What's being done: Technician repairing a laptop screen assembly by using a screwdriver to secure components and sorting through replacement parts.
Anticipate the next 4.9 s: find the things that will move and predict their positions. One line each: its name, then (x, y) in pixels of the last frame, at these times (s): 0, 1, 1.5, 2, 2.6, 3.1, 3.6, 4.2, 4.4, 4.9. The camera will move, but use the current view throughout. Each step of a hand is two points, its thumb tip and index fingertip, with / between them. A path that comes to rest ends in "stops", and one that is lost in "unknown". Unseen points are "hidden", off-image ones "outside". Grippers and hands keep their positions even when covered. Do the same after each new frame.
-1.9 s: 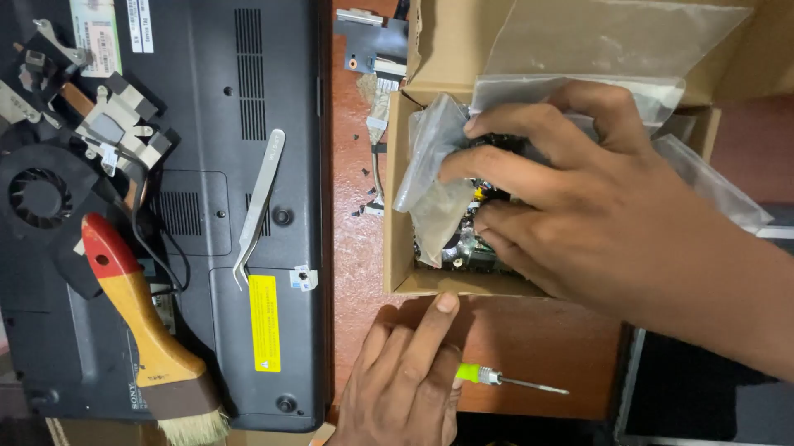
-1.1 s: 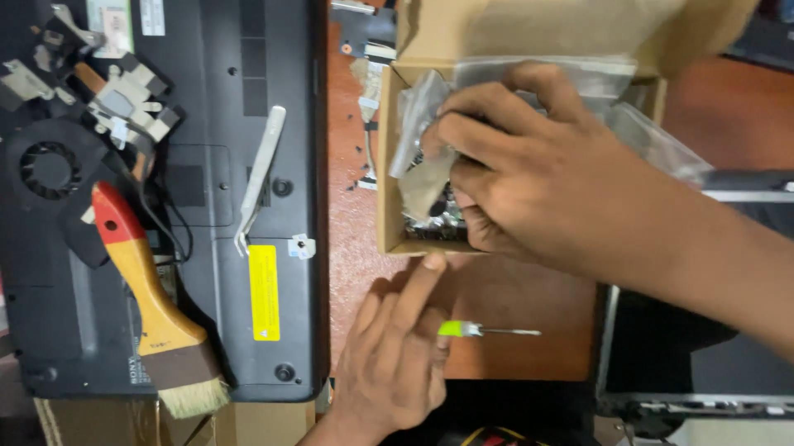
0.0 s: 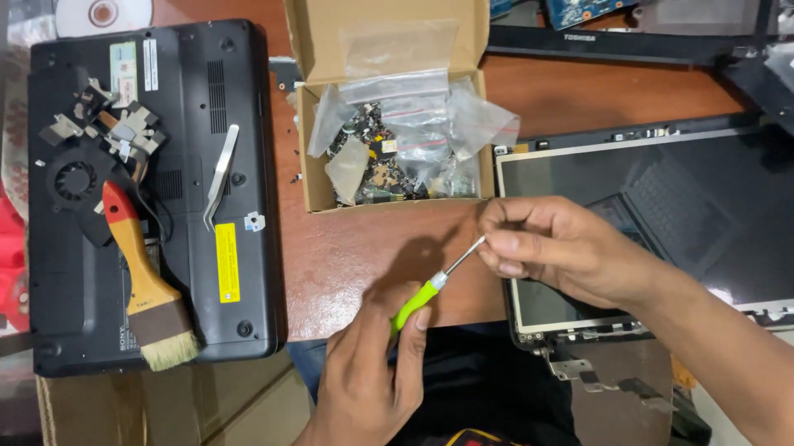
green-handled screwdriver: (432, 287) (479, 337) (507, 346) (597, 420) (487, 316) (461, 244) (464, 240) stops
laptop screen assembly: (664, 225) (664, 225) (664, 225) (662, 248) (671, 242) (670, 242) (667, 251) stops
tiny silver screw: (483, 238) (536, 302) (607, 355) (682, 412) (539, 276) (498, 217) (504, 216) (511, 219) stops
left hand: (420, 319)/(421, 289) (469, 356)/(471, 334) (493, 358)/(508, 336) (572, 426)/(576, 407) (465, 338)/(476, 321) (447, 261)/(446, 240) (451, 258)/(453, 238) (456, 248)/(449, 238) (456, 242)/(453, 229) (442, 235)/(448, 237)
right hand: (493, 243)/(506, 260) (540, 306)/(530, 300) (577, 166)/(555, 154) (524, 196)/(521, 185) (528, 221)/(534, 199) (534, 212)/(540, 201) (531, 214)/(532, 203) (525, 212)/(532, 211) (529, 213)/(533, 211) (530, 214)/(522, 208)

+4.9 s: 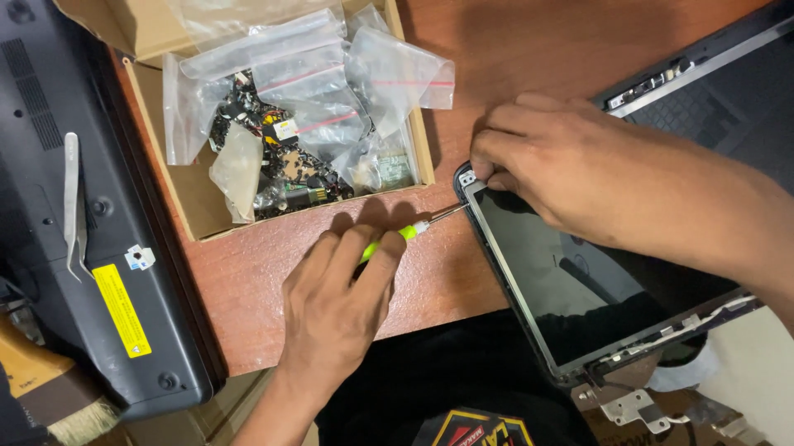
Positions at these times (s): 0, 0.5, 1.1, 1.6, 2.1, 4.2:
green-handled screwdriver: (409, 232) (411, 236) (416, 240) (416, 241) (456, 311) (628, 428)
laptop screen assembly: (670, 204) (668, 207) (651, 231) (651, 214) (651, 214) (684, 218)
left hand: (385, 233)/(392, 237) (414, 251)/(398, 230) (414, 249)/(399, 241) (401, 257)/(393, 243) (426, 328)/(416, 334) outside
right hand: (498, 181)/(487, 176) (488, 179)/(480, 170) (491, 182)/(502, 179) (609, 217)/(584, 177) (655, 414)/(664, 366) (582, 373)/(577, 378)

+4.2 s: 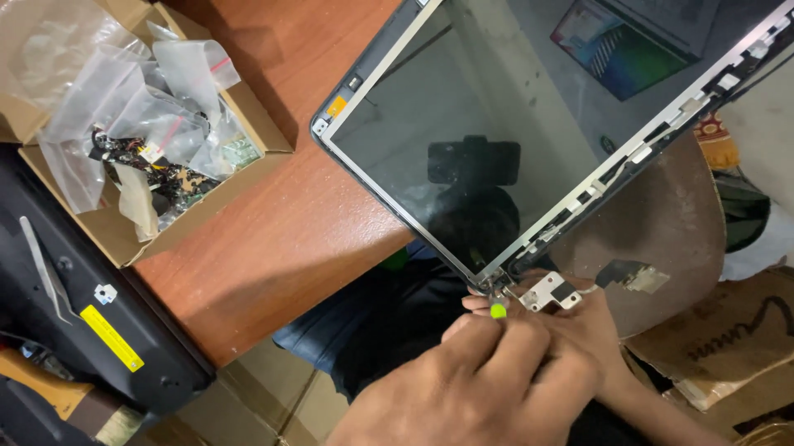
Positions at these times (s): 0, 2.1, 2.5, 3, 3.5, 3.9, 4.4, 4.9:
green-handled screwdriver: (498, 310) (461, 307) (443, 301) (369, 314) (341, 336) (309, 345) (279, 363) (320, 330)
laptop screen assembly: (558, 87) (545, 81) (539, 79) (493, 98) (508, 80) (519, 51) (500, 74) (500, 74)
left hand: (543, 365)/(546, 359) (503, 340)/(480, 340) (461, 339)/(434, 335) (382, 326)/(339, 320) (345, 346)/(317, 343) (308, 352)/(288, 355) (274, 373)/(259, 371) (296, 359)/(299, 343)
right hand: (527, 278)/(530, 285) (480, 289)/(505, 294) (479, 289)/(480, 286) (476, 321)/(504, 306) (488, 258)/(518, 281) (512, 273)/(526, 268) (301, 224)/(314, 220) (700, 144)/(682, 114)

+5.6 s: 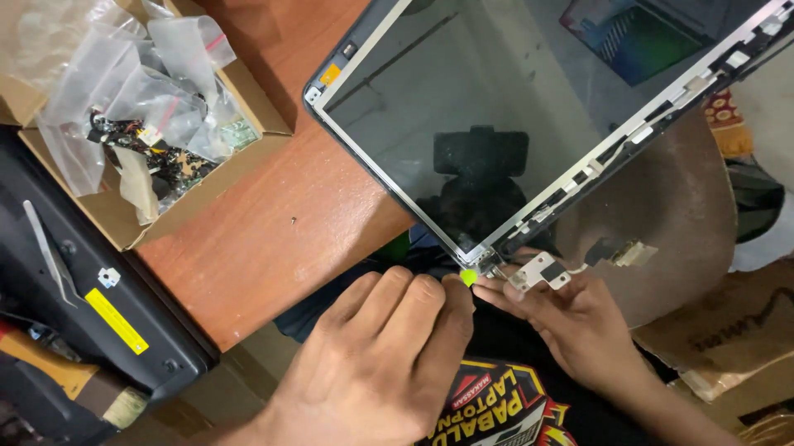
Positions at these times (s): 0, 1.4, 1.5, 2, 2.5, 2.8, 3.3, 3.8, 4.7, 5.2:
green-handled screwdriver: (468, 278) (496, 302) (498, 268) (497, 300) (499, 274) (492, 275) (482, 277) (466, 273) (246, 288) (216, 289)
laptop screen assembly: (546, 68) (552, 69) (551, 70) (557, 68) (555, 76) (549, 74) (555, 66) (544, 59) (477, 75) (509, 60)
left hand: (466, 309)/(458, 288) (560, 294)/(540, 296) (545, 295)/(517, 313) (563, 319)/(538, 320) (547, 304)/(526, 278) (539, 322)/(530, 281) (530, 318)/(515, 292) (511, 326)/(489, 304) (230, 307)/(223, 304) (205, 308)/(203, 300)
right hand: (504, 292)/(481, 287) (506, 304)/(494, 275) (501, 296)/(492, 282) (505, 295)/(543, 297) (508, 292)/(500, 283) (507, 292)/(497, 266) (504, 287)/(494, 279) (498, 284)/(493, 259) (473, 262)/(500, 254) (497, 247)/(535, 256)

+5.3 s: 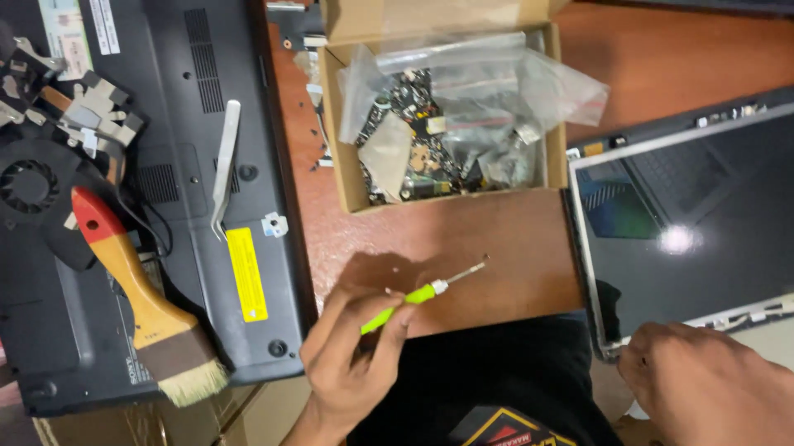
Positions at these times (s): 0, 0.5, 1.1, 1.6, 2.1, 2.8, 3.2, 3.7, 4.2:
green-handled screwdriver: (426, 292) (418, 280) (420, 274) (420, 281) (415, 284) stops
laptop screen assembly: (732, 223) (715, 237) stops
left hand: (406, 307)/(398, 299) (404, 288)/(394, 292) (406, 287)/(396, 288) (408, 295)/(396, 295) (404, 299)/(390, 289) stops
right hand: (626, 349)/(643, 368) (492, 270)/(498, 258) (465, 173)/(478, 172) (480, 147)/(481, 168) (447, 147)/(463, 153) (477, 133)/(465, 148) (453, 142)/(463, 153) (440, 144)/(468, 141) (446, 144)/(476, 152)

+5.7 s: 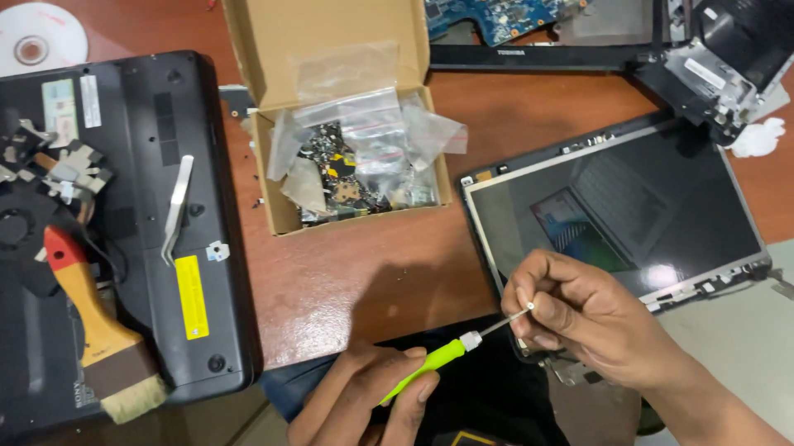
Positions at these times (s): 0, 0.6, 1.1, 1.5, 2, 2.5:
green-handled screwdriver: (453, 349) (459, 364) (434, 351) (440, 363) (454, 366) (461, 370)
tiny silver screw: (530, 306) (526, 318) (507, 324) (501, 342) (508, 349) (514, 354)
left hand: (423, 370)/(435, 355) (440, 384)/(446, 389) (410, 363)/(403, 352) (420, 374)/(416, 361) (436, 378)/(434, 365) (442, 381)/(440, 367)
right hand: (534, 298)/(525, 307) (535, 312)/(521, 322) (553, 352)/(544, 308) (582, 398)/(572, 365) (573, 400)/(552, 348) (571, 322)/(552, 282)

